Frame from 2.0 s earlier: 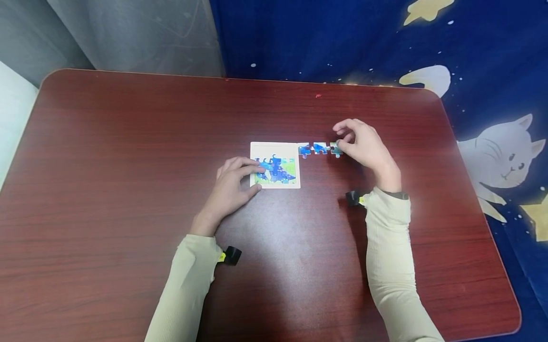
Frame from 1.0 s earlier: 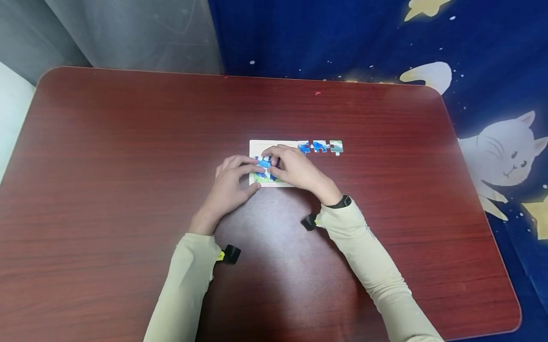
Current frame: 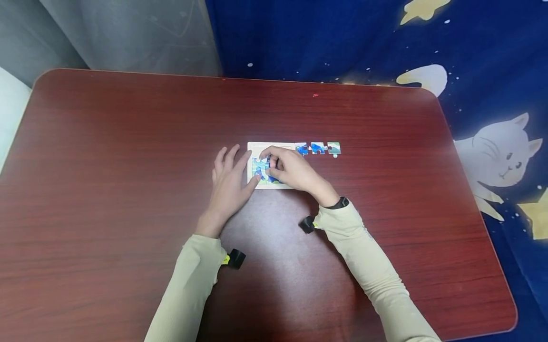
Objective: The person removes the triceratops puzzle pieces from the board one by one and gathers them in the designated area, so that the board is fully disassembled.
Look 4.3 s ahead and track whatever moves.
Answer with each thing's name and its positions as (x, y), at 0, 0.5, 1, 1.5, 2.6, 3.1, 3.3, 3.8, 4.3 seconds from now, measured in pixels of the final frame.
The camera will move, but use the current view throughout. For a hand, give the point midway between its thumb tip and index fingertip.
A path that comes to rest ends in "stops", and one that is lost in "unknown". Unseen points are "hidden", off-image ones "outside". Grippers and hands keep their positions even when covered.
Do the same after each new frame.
light blue edge puzzle piece: (259, 164) (259, 164) (260, 164) (259, 164) (308, 163) stops
right hand: (260, 164) (259, 164) (259, 163) (258, 161) (310, 160) (306, 162) stops

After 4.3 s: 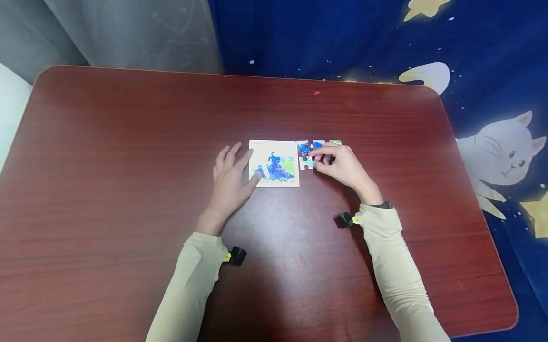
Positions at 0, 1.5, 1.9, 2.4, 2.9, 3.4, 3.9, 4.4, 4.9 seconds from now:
right hand: (308, 160) (308, 160) (307, 156) (276, 161) (274, 163) (274, 162) (274, 162) (271, 161) (270, 160)

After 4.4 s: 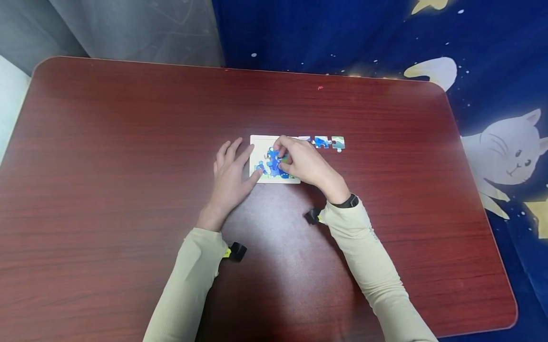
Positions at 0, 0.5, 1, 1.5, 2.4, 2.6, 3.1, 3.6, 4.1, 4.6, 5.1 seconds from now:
dark blue four-sided interlocking puzzle piece: (273, 156) (273, 155) (283, 146) (314, 144) (326, 153) (326, 154) (326, 156) stops
right hand: (272, 157) (271, 156) (284, 146) (314, 145) (327, 153) stops

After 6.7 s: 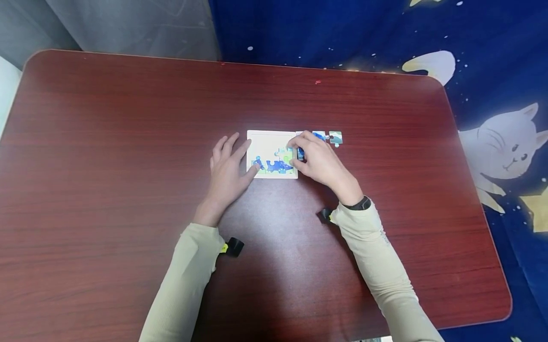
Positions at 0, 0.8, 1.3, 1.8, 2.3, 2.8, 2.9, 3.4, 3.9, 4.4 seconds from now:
light green edge puzzle piece: (285, 155) (286, 155) (291, 149) (302, 144) (319, 137) (329, 137) (333, 138) (338, 145) (339, 149) (338, 153)
right hand: (286, 155) (287, 153) (293, 149) (303, 145) (320, 138) (331, 138) (333, 139) (339, 147) (341, 149) (339, 153)

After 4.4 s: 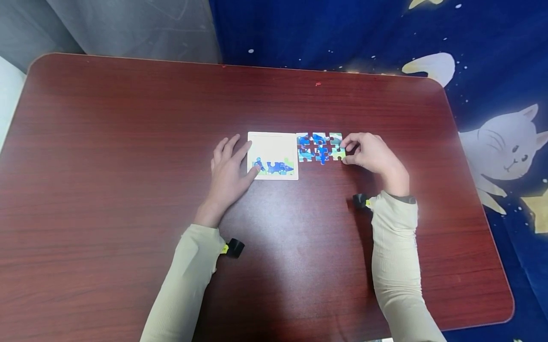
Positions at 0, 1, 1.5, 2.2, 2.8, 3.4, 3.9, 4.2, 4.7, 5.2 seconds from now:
right hand: (339, 154) (339, 150) (279, 163) (256, 169) (259, 167) (260, 166) (261, 166) (261, 167) (257, 170) (268, 161)

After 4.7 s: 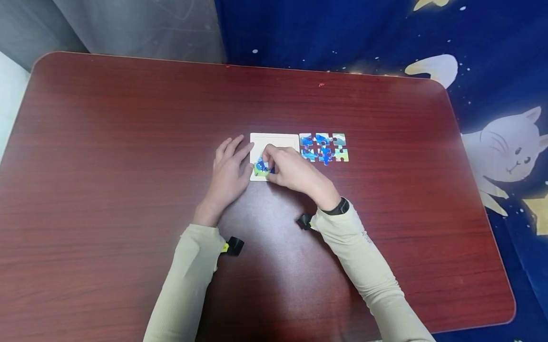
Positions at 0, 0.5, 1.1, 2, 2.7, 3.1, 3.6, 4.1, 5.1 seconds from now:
blue and green corner puzzle piece: (261, 168) (269, 162) (312, 160) (308, 172) (308, 171) (308, 171) hidden hidden hidden
right hand: (261, 170) (272, 162) (314, 163) (310, 173) (311, 174) (310, 174) (289, 167) (277, 168) (277, 168)

